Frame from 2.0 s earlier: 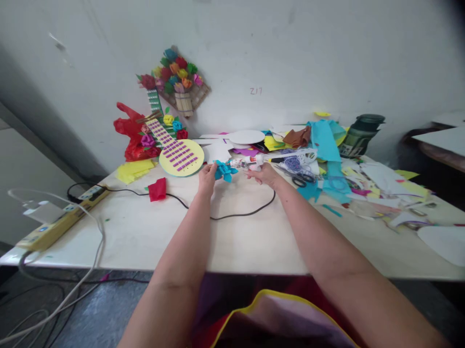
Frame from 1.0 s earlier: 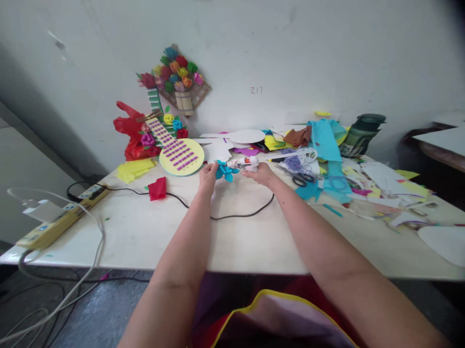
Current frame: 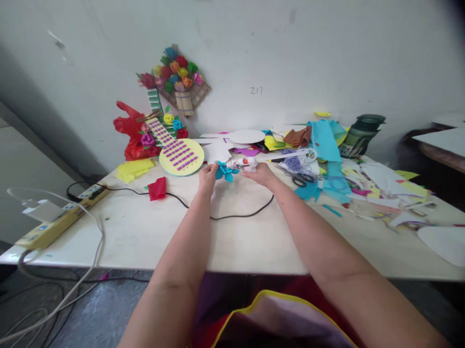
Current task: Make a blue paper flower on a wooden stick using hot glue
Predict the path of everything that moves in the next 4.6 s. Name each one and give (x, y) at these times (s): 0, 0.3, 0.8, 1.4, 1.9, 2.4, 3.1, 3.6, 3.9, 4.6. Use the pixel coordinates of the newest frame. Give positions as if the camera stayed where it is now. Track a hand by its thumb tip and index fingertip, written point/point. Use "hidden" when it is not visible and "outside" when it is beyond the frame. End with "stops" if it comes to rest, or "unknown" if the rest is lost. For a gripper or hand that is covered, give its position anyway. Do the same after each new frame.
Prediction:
white hot glue gun: (248, 162) (249, 161) (251, 164) (246, 176) hidden hidden hidden hidden hidden hidden
left hand: (220, 159)/(219, 169) (220, 160)/(219, 170) (210, 158)/(210, 168) (212, 158)/(212, 166) (225, 164)/(223, 170) (230, 168)/(226, 172) (229, 170)/(226, 174) stops

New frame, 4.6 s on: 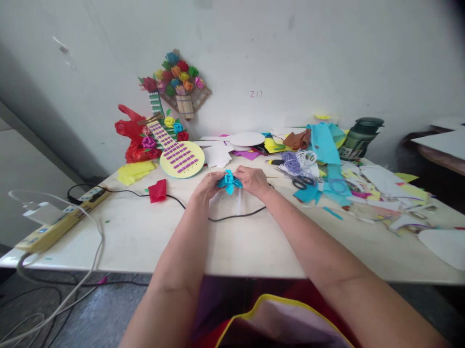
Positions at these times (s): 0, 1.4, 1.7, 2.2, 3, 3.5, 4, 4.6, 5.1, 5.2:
blue paper flower: (230, 182) (230, 181) (230, 181) (228, 179) (220, 172) (187, 167) (131, 174) (118, 180) (161, 166) (173, 164)
red crepe paper strip: (158, 191) (158, 191) (158, 191) (158, 191) (158, 191) (158, 191) (155, 192) (147, 168) (163, 187) (163, 187)
left hand: (226, 174)/(225, 177) (229, 179)/(228, 174) (230, 179)/(227, 173) (226, 178)/(224, 172) (218, 171)/(213, 168) (183, 166)/(177, 165) (124, 175)/(116, 175) (112, 180)/(105, 182) (153, 167)/(147, 164) (166, 165)/(160, 161)
right hand: (238, 176)/(234, 179) (237, 175)/(233, 176) (236, 176)/(233, 177) (238, 175)/(232, 174) (267, 173)/(265, 176) (233, 172)/(234, 175) (165, 191)/(160, 188) (151, 176)/(149, 170) (176, 167)/(176, 174) (188, 159)/(185, 167)

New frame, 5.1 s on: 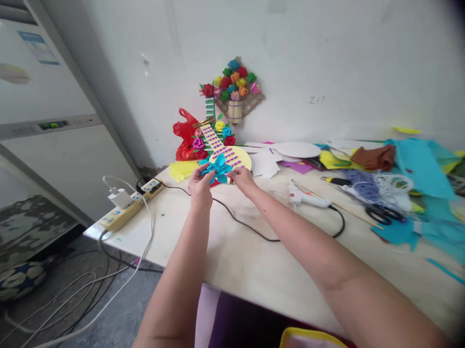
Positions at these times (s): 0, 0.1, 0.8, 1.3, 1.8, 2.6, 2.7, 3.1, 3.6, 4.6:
blue paper flower: (218, 169) (231, 168) (294, 176) (290, 182) (294, 180) (292, 181) (291, 181) (282, 186) (285, 183) (288, 199)
left hand: (215, 170)/(208, 166) (228, 170)/(220, 164) (282, 178)/(283, 170) (281, 184)/(277, 178) (290, 185)/(283, 182) (279, 184)/(277, 183) (279, 183)/(275, 183) (271, 176)/(269, 179) (278, 181)/(272, 183) (286, 192)/(279, 194)
right hand: (229, 172)/(227, 178) (244, 165)/(240, 173) (304, 179)/(300, 172) (302, 184)/(298, 175) (297, 186)/(298, 173) (296, 186)/(300, 175) (294, 187)/(299, 176) (286, 190)/(289, 185) (285, 190)/(288, 184) (294, 184)/(288, 181)

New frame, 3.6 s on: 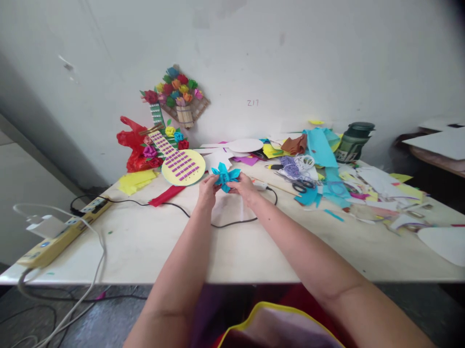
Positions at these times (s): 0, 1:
blue paper flower: (226, 177) (232, 190)
left hand: (219, 176)/(216, 179) (227, 184)/(224, 187)
right hand: (226, 183)/(229, 177) (234, 176)/(231, 175)

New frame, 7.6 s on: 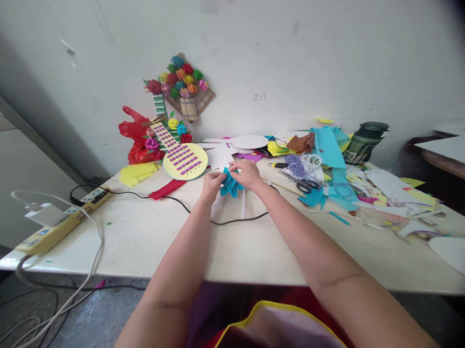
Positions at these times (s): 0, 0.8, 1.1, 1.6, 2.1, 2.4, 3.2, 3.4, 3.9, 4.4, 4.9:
right hand: (232, 173)/(228, 173) (234, 173)/(231, 175) (232, 173)/(230, 175) (231, 176)/(229, 176) (234, 175)/(231, 175) (233, 177)/(230, 176) (234, 179)/(232, 181) (233, 179)/(231, 181) stops

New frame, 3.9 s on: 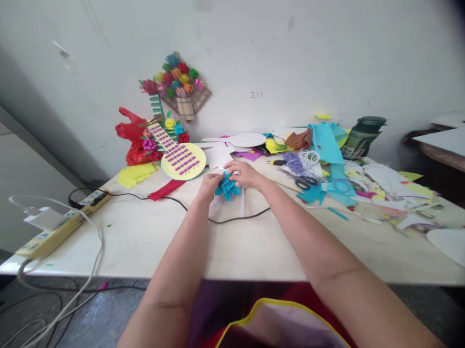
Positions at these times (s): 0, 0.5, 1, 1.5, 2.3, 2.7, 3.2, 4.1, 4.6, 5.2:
left hand: (226, 175)/(222, 182) (228, 176)/(224, 182) (228, 176)/(222, 183) (229, 174)/(226, 177) (227, 177)/(231, 171) (229, 177)/(230, 175) (230, 178)/(227, 180) stops
right hand: (230, 178)/(229, 180) (231, 179)/(227, 181) (230, 180)/(228, 182) (230, 178)/(231, 181) (234, 175)/(233, 176) (235, 175)/(236, 178) (231, 178)/(233, 178) (266, 167)/(265, 165) (275, 179)/(276, 172) (269, 171)/(267, 173)

